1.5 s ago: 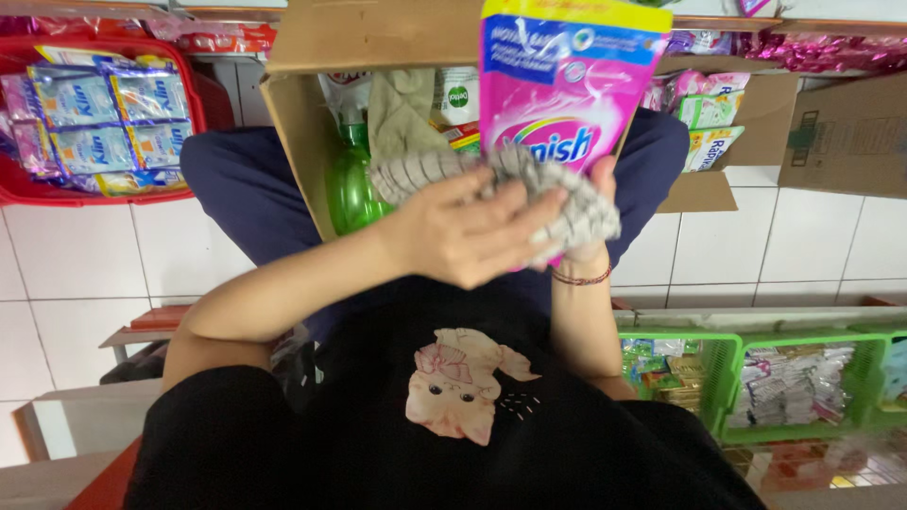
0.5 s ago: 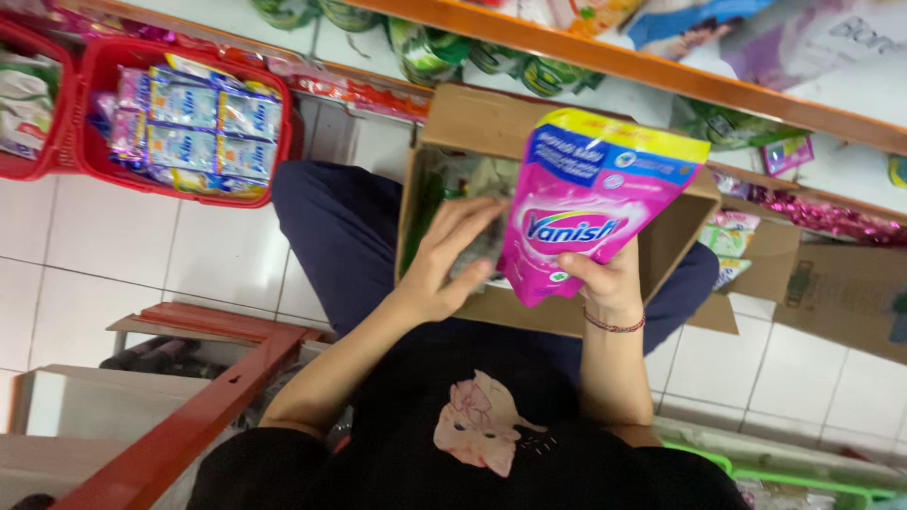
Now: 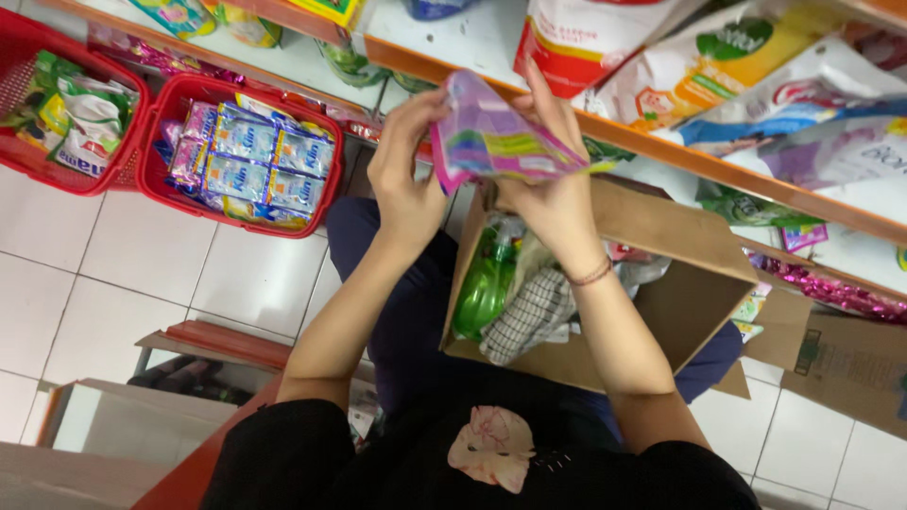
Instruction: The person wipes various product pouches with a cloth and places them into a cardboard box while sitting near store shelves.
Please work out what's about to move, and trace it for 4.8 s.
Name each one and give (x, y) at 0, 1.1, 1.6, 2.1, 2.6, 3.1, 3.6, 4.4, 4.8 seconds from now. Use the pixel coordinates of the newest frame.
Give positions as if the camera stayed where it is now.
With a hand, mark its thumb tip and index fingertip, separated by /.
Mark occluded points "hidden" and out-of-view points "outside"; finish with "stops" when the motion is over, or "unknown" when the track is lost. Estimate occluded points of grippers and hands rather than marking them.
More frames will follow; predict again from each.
pink Vanish pouch: (503, 139) outside outside hidden hidden hidden hidden hidden hidden
checkered cloth: (530, 315) (530, 315) (530, 315) (530, 315) (555, 311) (575, 345) (575, 385) stops
olive green cloth: (533, 258) (533, 258) (533, 258) (533, 258) (550, 236) (562, 274) (546, 271) (516, 260) (552, 286)
white and orange Dettol pouch: (575, 237) (575, 237) (575, 237) (575, 237) (575, 237) (564, 231) (572, 236) (619, 269) (656, 314)
left hand: (464, 142)/(442, 107) (451, 32)/outside (434, 73)/(403, 10) (475, 245)/(483, 228) (559, 288)/(555, 264) (579, 334)/(575, 313) (553, 308)/(556, 270) (510, 260)/(514, 234) (558, 299)/(579, 274)
right hand: (491, 165)/(529, 69) (497, 45)/(543, 2) (514, 56)/(529, 37) (633, 182)/(654, 172) (647, 279)/(652, 275) (601, 271)/(595, 250) (614, 269)/(610, 256) (694, 297)/(697, 299) (806, 352)/(788, 338)

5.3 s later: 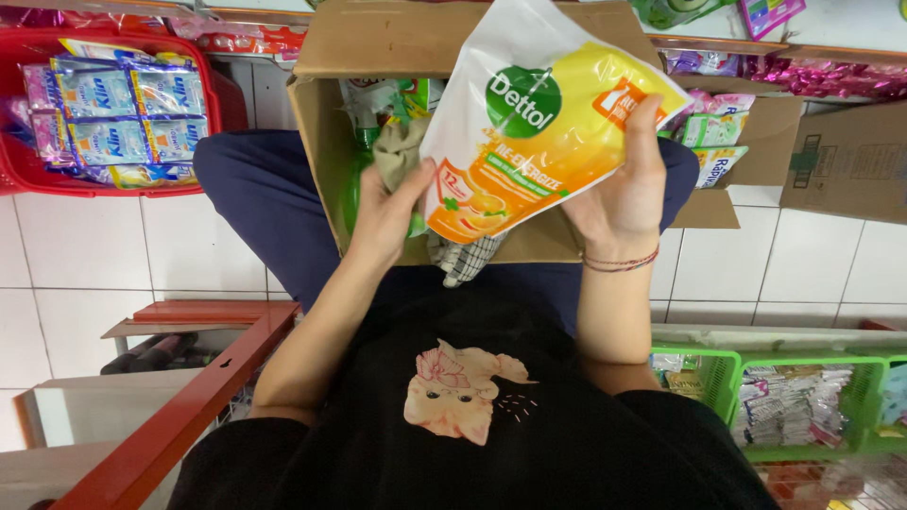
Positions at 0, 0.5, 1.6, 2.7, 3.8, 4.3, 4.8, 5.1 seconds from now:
olive green cloth: (401, 150) (559, 128) (549, 129) (404, 192) (561, 95) (575, 128) (579, 90) (565, 160)
white and orange Dettol pouch: (539, 125) (519, 55) (597, 108) (571, 144) (583, 162) (610, 118) (603, 139) (621, 113)
left hand: (428, 163)/(435, 149) (561, 225)/(595, 150) (545, 209)/(568, 165) (463, 206)/(464, 161) (565, 158)/(573, 72) (567, 208)/(597, 142) (566, 128)/(572, 48) (556, 224)/(589, 187)
right hand: (659, 100)/(587, 66) (625, 153)/(568, 112) (683, 113)/(616, 71) (691, 109)/(700, 61) (575, 196)/(539, 156) (653, 169)/(604, 118) (645, 158)/(598, 107) (722, 138)/(671, 88)

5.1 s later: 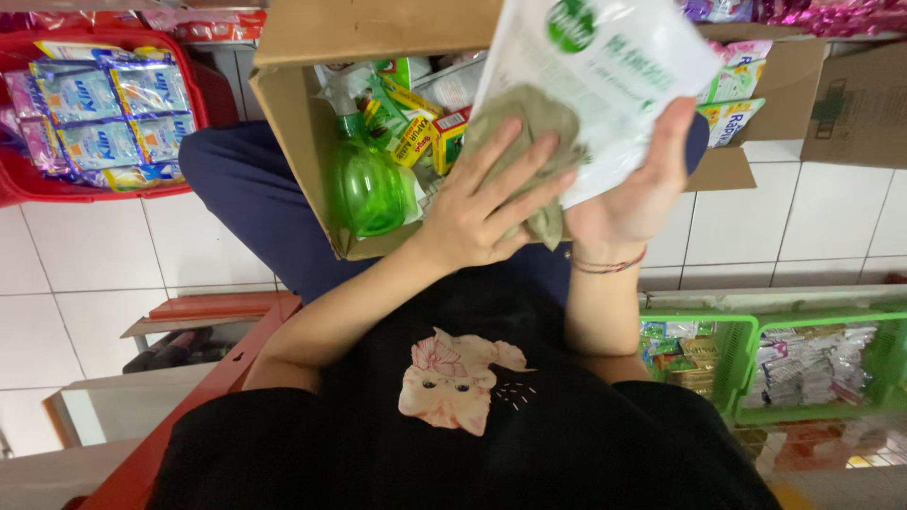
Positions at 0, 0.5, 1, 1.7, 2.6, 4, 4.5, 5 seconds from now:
checkered cloth: (456, 263) (456, 263) (491, 163) (706, 36) (559, 152) (499, 164) (573, 224) (544, 225)
olive green cloth: (524, 149) (419, 115) (446, 110) stops
white and orange Dettol pouch: (595, 85) (696, 118) (674, 122) (596, 158) (564, 82) (666, 105) (678, 131) (619, 109)
left hand: (531, 212)/(560, 173) (452, 172)/(461, 120) (477, 180)/(470, 143) (576, 155)/(572, 61) (552, 226)/(579, 188) (492, 183)/(479, 131) (552, 252)/(561, 233) (535, 256)/(585, 240)
right hand: (699, 108)/(641, 56) (842, 156)/(803, 80) (767, 162)/(728, 102) (627, 158)/(558, 124) (652, 111)/(585, 75) (699, 125)/(679, 69) (668, 133)/(628, 67) (685, 181)/(637, 103)

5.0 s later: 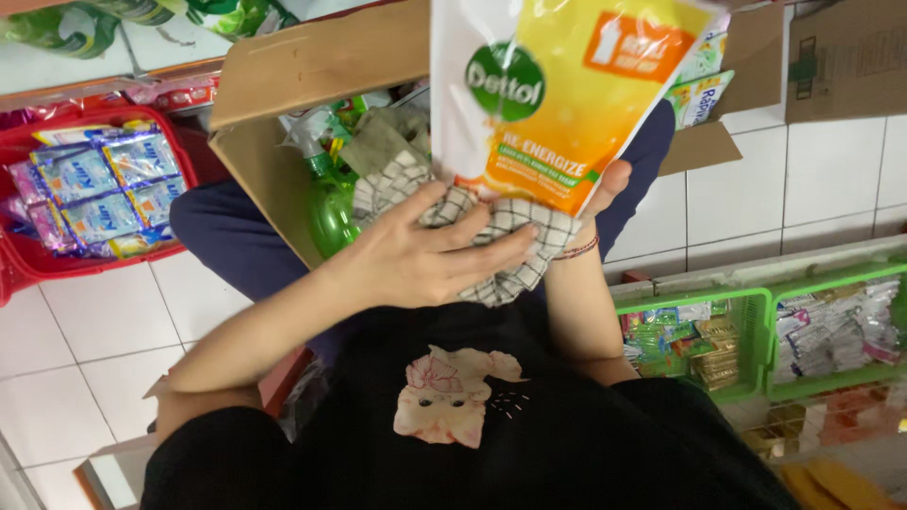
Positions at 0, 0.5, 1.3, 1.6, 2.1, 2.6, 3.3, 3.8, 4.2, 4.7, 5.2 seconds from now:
checkered cloth: (475, 234) (495, 197) (445, 55) (456, 88) (510, 160) stops
white and orange Dettol pouch: (553, 106) (542, 100) (522, 188) (628, 171) (578, 151) (577, 152) (758, 37) outside outside outside outside
left hand: (487, 263)/(529, 242) (506, 279)/(523, 215) (446, 118)/(459, 36) (453, 156)/(454, 87) (481, 174)/(482, 116) (581, 53)/(587, 58) (846, 17)/outside outside outside outside outside
right hand: (626, 169)/(572, 97) (592, 180)/(535, 116) (580, 206)/(531, 140) (695, 203)/(639, 119) (662, 161)/(601, 88) (627, 227)/(648, 99) (711, 17)/(773, 2) outside outside outside outside

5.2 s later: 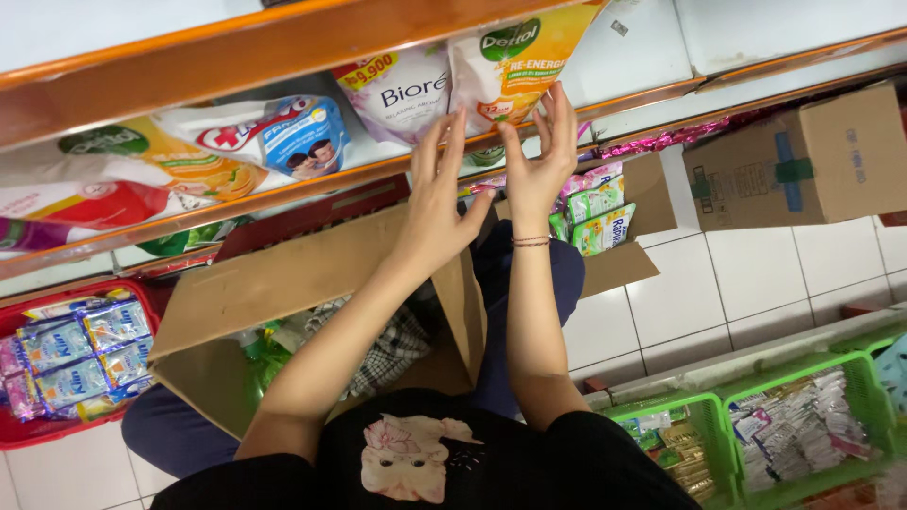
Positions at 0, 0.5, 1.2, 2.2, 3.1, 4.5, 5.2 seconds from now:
white and orange Dettol pouch: (517, 64) (496, 80) (496, 80) (496, 80) hidden hidden hidden
green and white Nuvo pouch: hidden hidden (128, 364) (128, 364) (128, 364) hidden (391, 312)
open cardboard box: (323, 323) (323, 323) (336, 303) (311, 312) (297, 314) (220, 401) (220, 401)
left hand: (489, 194)/(458, 110) (325, 342)/(319, 318) (160, 392)/(163, 396) (121, 385)/(132, 395) (100, 366)/(117, 375) (158, 396)/(150, 395) (294, 370)/(289, 346)
right hand: (503, 124)/(555, 83) (465, 235)/(493, 207) (385, 298)/(396, 300) (375, 275)/(394, 282) (381, 258)/(399, 267) (256, 367)/(236, 345) (405, 319)/(389, 284)

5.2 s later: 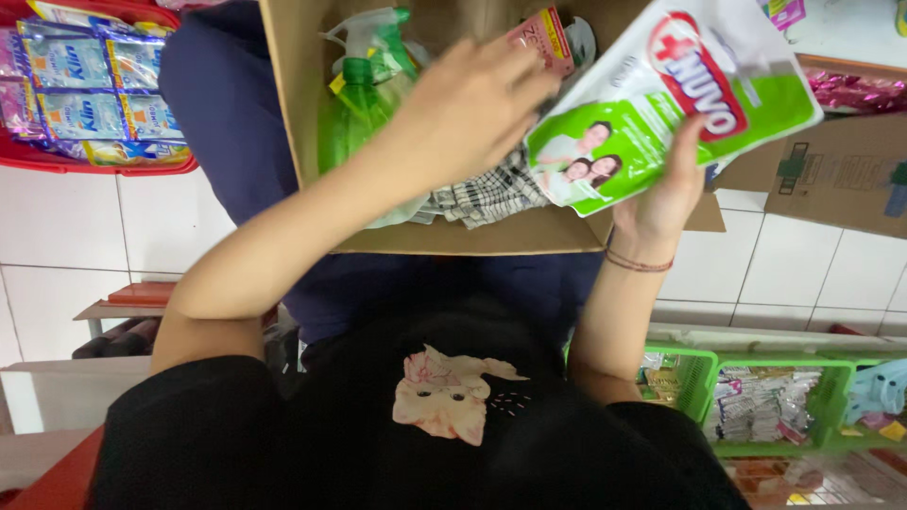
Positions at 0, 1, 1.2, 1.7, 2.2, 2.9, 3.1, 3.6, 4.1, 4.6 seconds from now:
checkered cloth: (489, 191) (498, 62) (489, 50) stops
olive green cloth: hidden hidden (453, 114) (590, 134) (553, 58) (493, 190) (478, 208) (502, 207) (554, 211) (468, 175)
green and white Nuvo pouch: (673, 106) (676, 149) (657, 149) (661, 147) (577, 163) (692, 117) (657, 122) (651, 134) (637, 133) (591, 128)
left hand: (526, 133)/(552, 91) (476, 99)/(469, 60) (445, 134)/(457, 63) (564, 191)/(586, 118) (556, 142)/(574, 69) (494, 235)/(514, 192) (466, 232)/(496, 168) (495, 260)/(510, 215) (555, 260)/(573, 224) (474, 191)/(481, 163)
right hand: (699, 118)/(672, 74) (717, 171)/(695, 128) (707, 168)/(680, 126) (614, 161)/(601, 121) (638, 162)/(594, 111) (813, 138)/(794, 53) (771, 126)/(744, 68) (700, 129)/(680, 93) (653, 141)/(626, 79) (654, 137)/(614, 98)

